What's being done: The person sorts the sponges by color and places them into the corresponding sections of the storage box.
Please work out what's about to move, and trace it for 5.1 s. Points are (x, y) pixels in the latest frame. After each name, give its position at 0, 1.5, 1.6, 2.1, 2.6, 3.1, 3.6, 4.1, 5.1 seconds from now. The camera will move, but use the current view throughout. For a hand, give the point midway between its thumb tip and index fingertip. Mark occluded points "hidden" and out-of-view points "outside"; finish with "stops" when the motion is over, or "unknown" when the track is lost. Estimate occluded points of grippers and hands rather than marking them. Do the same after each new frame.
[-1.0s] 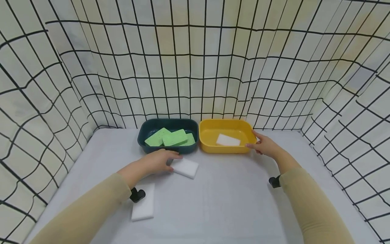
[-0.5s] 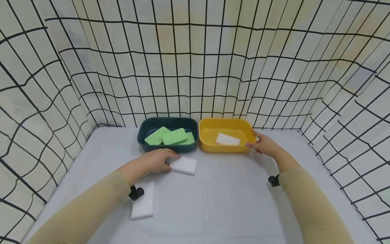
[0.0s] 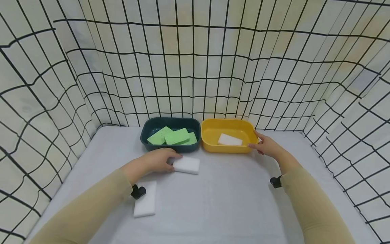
white sponge: (186, 165) (220, 133) (224, 133) (237, 137) stops
left hand: (171, 163) (204, 136) (208, 135) (221, 137) (223, 138) (222, 135) (215, 134) (193, 143) (144, 180)

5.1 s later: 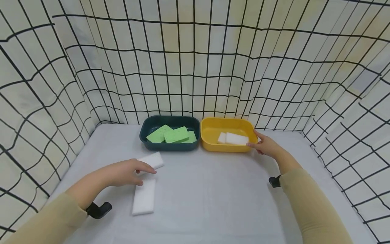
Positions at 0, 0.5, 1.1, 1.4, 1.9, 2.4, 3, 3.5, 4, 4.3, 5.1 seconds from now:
white sponge: (144, 197) (143, 195) (144, 195) (144, 195) (151, 197) (157, 196) (162, 193) (162, 193) (169, 183) (179, 164) (205, 134)
left hand: (143, 178) (139, 180) (140, 181) (141, 181) (143, 186) (146, 188) (149, 188) (151, 186) (156, 177) (165, 162) (192, 132)

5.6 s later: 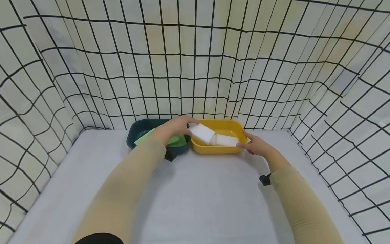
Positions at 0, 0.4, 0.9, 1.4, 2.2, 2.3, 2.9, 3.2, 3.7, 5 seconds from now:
left hand: (189, 129) (193, 131) (193, 130) (193, 130) (179, 134) (173, 136) (140, 156) (127, 163) (122, 171) (122, 172)

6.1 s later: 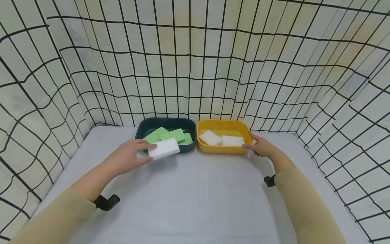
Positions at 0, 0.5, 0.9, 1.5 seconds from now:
white sponge: (163, 149) (193, 136) (218, 131) (232, 137)
left hand: (148, 153) (177, 139) (203, 133) (216, 137)

